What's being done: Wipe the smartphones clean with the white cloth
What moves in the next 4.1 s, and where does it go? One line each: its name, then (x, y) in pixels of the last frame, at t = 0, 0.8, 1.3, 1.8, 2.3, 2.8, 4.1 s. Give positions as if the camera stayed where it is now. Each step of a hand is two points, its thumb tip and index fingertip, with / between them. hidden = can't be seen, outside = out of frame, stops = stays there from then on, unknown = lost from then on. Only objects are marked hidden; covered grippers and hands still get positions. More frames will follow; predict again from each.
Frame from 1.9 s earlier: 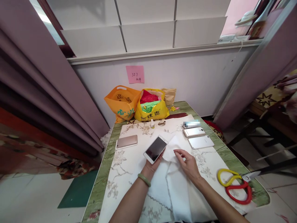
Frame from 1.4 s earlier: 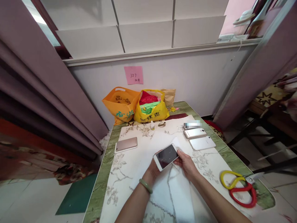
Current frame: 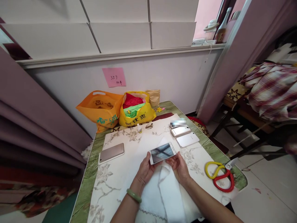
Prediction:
white smartphone with ring-patterned back: (162, 153) (166, 155) (164, 153) (170, 147) (187, 142) (186, 139) (188, 142)
left hand: (151, 152)/(157, 151) (154, 154)/(159, 153) (152, 154)/(156, 151) (149, 152)/(160, 153) (152, 153)/(160, 153) (154, 153)/(160, 153) (133, 152)/(135, 152)
right hand: (177, 152)/(171, 155) (165, 159)/(165, 163) (164, 165)/(162, 157) (169, 156)/(167, 142) (192, 148)/(187, 138) (192, 142)/(185, 135) (168, 177)/(165, 175)

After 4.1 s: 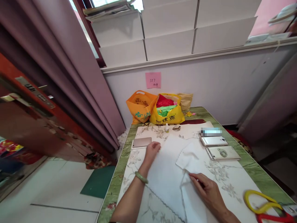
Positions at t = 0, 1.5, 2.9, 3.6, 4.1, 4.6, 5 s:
rose-gold smartphone: (142, 142) (165, 152) (172, 157) (176, 160) (175, 159) (172, 158) (173, 157)
white cloth: (175, 180) (182, 183) (185, 184) (181, 188) (180, 190) stops
left hand: (161, 145)/(162, 145) (165, 148)/(166, 147) (169, 151)/(176, 151) (173, 151)/(179, 152) (173, 151)/(179, 154) (171, 152)/(175, 153) (171, 151)/(177, 150)
right hand: (193, 179)/(189, 176) (194, 179)/(191, 177) (178, 160)/(174, 158) (184, 161)/(179, 155) (179, 170)/(173, 162) (173, 175)/(169, 163) (175, 171)/(172, 159)

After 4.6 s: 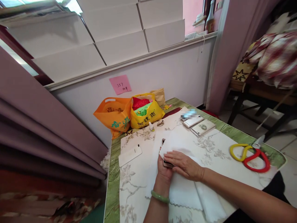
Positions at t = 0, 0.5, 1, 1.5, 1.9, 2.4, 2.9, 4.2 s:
rose-gold smartphone: (166, 154) (167, 152) (168, 155) (170, 159) (170, 156) (164, 151) (171, 157) (162, 155)
white cloth: (185, 183) (185, 182) (189, 177) (187, 172) (188, 172) (184, 176) (186, 176) (180, 169)
left hand: (163, 149)/(168, 147) (163, 147)/(169, 144) (164, 147)/(170, 143) (168, 149)/(171, 146) (170, 148)/(172, 145) (161, 146)/(163, 145) (167, 145)/(172, 149) (150, 148)/(157, 145)
right hand: (174, 170)/(164, 160) (174, 166)/(167, 154) (170, 150)/(163, 142) (173, 161)/(164, 153) (170, 142)/(166, 133) (172, 149)/(170, 142) (172, 140)/(174, 146) (194, 136)/(191, 130)

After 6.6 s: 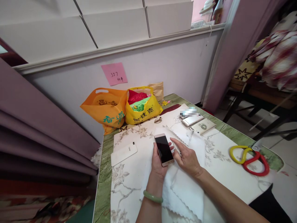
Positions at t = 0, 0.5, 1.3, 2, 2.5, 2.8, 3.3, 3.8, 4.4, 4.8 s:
small spray bottle: (177, 149) (179, 148) (175, 153) (175, 153) (171, 130) (153, 123) (144, 126) stops
right hand: (177, 151)/(172, 140) (178, 149)/(174, 140) (175, 155)/(170, 144) (174, 155)/(169, 146) (173, 132)/(169, 129) (152, 125)/(153, 120) (144, 129)/(144, 126) (151, 127)/(151, 119) (191, 143)/(191, 143) (199, 141)/(197, 129)

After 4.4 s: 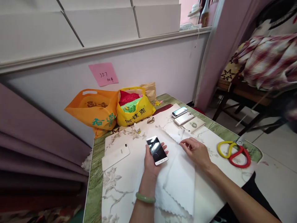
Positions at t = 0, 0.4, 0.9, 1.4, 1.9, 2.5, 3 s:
white cloth: (176, 173) (176, 173) (177, 170) (178, 167) (173, 174) (174, 178) (174, 180)
right hand: (182, 142)/(182, 142) (190, 140)/(188, 129) (200, 137)/(201, 135) (196, 133)/(199, 137) (165, 143)/(161, 142) (162, 159)/(155, 150) (161, 164)/(153, 156)

